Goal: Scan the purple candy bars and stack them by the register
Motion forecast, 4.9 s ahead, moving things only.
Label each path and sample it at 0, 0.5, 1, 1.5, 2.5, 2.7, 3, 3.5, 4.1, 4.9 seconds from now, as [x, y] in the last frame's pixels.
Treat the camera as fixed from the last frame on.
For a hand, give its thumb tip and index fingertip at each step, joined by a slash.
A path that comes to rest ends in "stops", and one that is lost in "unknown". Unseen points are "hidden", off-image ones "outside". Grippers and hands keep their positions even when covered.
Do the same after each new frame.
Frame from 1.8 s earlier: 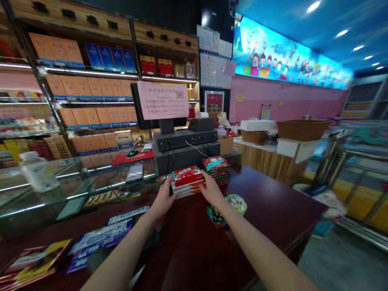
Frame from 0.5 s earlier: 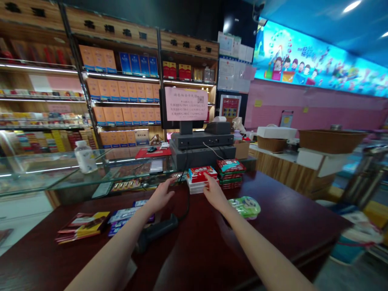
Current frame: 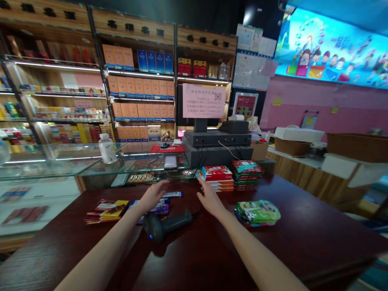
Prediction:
purple candy bar: [170, 195] [170, 195] [170, 195] [170, 195] [166, 192] [167, 187] [170, 182] [170, 184] [170, 187] [170, 189]
left hand: [164, 192]/[170, 183] [155, 195]/[160, 187] [157, 195]/[161, 189] [151, 199]/[154, 193] [149, 198]/[153, 191] [150, 193]/[151, 186] [154, 190]/[149, 181] [153, 190]/[151, 182] [150, 189]/[151, 186] [157, 196]/[158, 186]
right hand: [199, 193]/[197, 178] [190, 199]/[186, 183] [194, 199]/[189, 186] [190, 200]/[185, 188] [180, 197]/[178, 189] [183, 195]/[180, 185] [188, 191]/[186, 179] [190, 188]/[186, 179] [186, 187]/[186, 193] [185, 187]/[188, 197]

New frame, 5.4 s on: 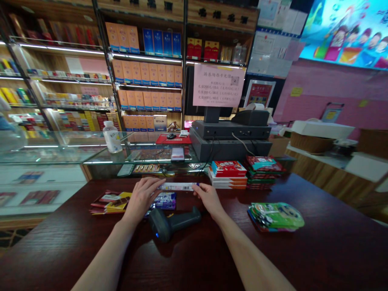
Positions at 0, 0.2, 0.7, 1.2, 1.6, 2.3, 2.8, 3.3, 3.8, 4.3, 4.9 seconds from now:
purple candy bar: [178, 187] [177, 186] [164, 176] [157, 174] [155, 173] [155, 173] [156, 174] [155, 173] [159, 174] [168, 179] [173, 184]
black handheld barcode scanner: [172, 223] [172, 223] [172, 223] [171, 224] [171, 218] [180, 192] [179, 192] [171, 213] [167, 221] [170, 219] [170, 219]
left hand: [161, 191]/[165, 179] [160, 190]/[166, 179] [146, 183]/[151, 173] [138, 182]/[141, 172] [137, 182]/[140, 172] [138, 183]/[141, 172] [139, 183]/[142, 172] [139, 183]/[142, 172] [141, 182]/[145, 171] [148, 184]/[154, 175] [157, 187]/[158, 176]
right hand: [193, 184]/[194, 195] [193, 184]/[192, 193] [188, 194]/[185, 186] [182, 241]/[170, 205] [182, 228]/[170, 208] [188, 206]/[184, 180] [188, 206]/[183, 180] [182, 226]/[172, 197] [177, 234]/[166, 208] [193, 187]/[192, 179] [196, 186]/[194, 185]

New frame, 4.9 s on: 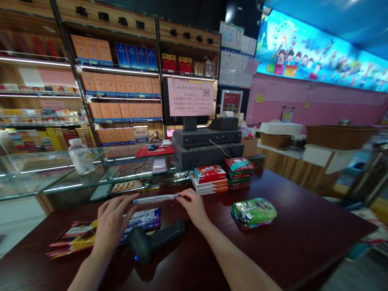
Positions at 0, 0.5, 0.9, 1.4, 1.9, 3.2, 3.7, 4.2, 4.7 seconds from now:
purple candy bar: [155, 199] [170, 193] [184, 189] [201, 189] [223, 189] [239, 192] stops
left hand: [136, 206]/[137, 194] [151, 202]/[153, 193] [169, 195]/[167, 188] [186, 197]/[186, 186] [208, 197]/[208, 187] [220, 199]/[227, 192] [221, 200]/[229, 193] [219, 199]/[227, 193] [197, 197]/[205, 193]
right hand: [178, 197]/[176, 197] [191, 190]/[188, 188] [205, 186]/[200, 183] [222, 190]/[214, 183] [242, 183]/[236, 183] unknown

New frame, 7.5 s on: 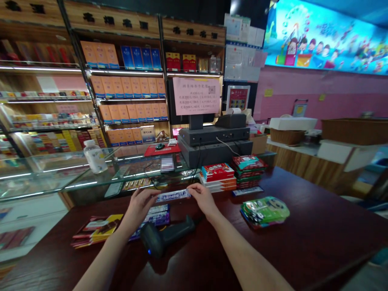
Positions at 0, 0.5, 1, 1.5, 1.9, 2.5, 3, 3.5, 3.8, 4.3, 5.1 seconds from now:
purple candy bar: [173, 195] [169, 197] [163, 195] [165, 196] [163, 197] [166, 199] [160, 194] [149, 191] [145, 190] stops
black handheld barcode scanner: [164, 237] [164, 237] [164, 237] [164, 237] [164, 237] [164, 237] [164, 237] [164, 237] [163, 236] [170, 212] [170, 211]
left hand: [156, 197]/[160, 194] [153, 205]/[155, 194] [144, 204]/[145, 193] [148, 204]/[148, 194] [147, 203]/[150, 195] [151, 207]/[152, 194] [142, 202]/[144, 194] [132, 201]/[134, 192] [130, 200]/[131, 192] stops
right hand: [188, 190]/[187, 190] [186, 191]/[185, 190] [185, 192]/[183, 189] [185, 198]/[180, 185] [182, 197]/[179, 196] [179, 197]/[179, 193] [182, 196]/[182, 184] [176, 253]/[163, 224] [175, 242]/[161, 227] [178, 224]/[170, 197] [176, 225]/[169, 196]

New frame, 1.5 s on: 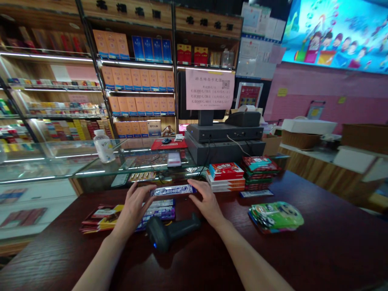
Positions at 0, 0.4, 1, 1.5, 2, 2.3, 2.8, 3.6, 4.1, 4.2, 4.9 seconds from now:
purple candy bar: [172, 191] [170, 192] [172, 194] [166, 189] [154, 185] [151, 184] [151, 183] [151, 183] [152, 183] [153, 182] [170, 189]
black handheld barcode scanner: [169, 231] [169, 231] [169, 231] [169, 231] [170, 232] [170, 231] [177, 207] [177, 206] [166, 232] [164, 233] [163, 230]
left hand: [154, 198]/[155, 188] [154, 197]/[157, 189] [157, 200]/[159, 188] [149, 195]/[151, 187] [139, 193]/[141, 185] [137, 192]/[138, 185] [137, 192]/[138, 184] [137, 192]/[137, 185] [137, 192]/[137, 185] [138, 192]/[138, 185] [150, 195]/[153, 187]
right hand: [192, 195]/[188, 181] [189, 193]/[186, 192] [186, 194]/[186, 190] [189, 193]/[189, 181] [181, 249]/[169, 219] [181, 239]/[167, 221] [184, 220]/[178, 192] [183, 222]/[177, 192] [175, 249]/[163, 216] [173, 250]/[162, 218] [192, 191]/[192, 183]

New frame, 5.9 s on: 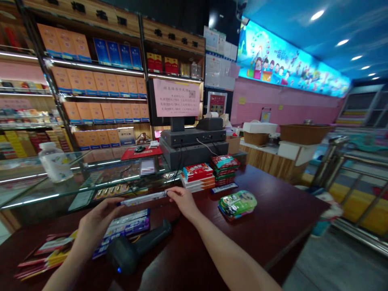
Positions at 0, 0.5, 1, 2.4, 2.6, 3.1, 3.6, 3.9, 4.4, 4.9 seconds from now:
purple candy bar: [145, 199] [163, 193] [192, 186] [231, 187] [232, 187] [232, 187] [232, 186] [230, 188] stops
left hand: [123, 207]/[122, 202] [142, 199]/[138, 196] [169, 190]/[165, 187] [214, 197]/[215, 188] [215, 198]/[216, 190] [216, 198]/[217, 191] [216, 200]/[217, 192] [211, 198]/[214, 191] [195, 193]/[198, 187] [153, 197]/[157, 192]
right hand: [168, 192]/[164, 192] [180, 190]/[178, 188] [203, 189]/[199, 180] [241, 189]/[235, 182] [242, 190]/[235, 185] [242, 190]/[236, 185] [244, 191]/[236, 182] [245, 187]/[237, 178] [229, 185]/[222, 181] [200, 194]/[193, 192]

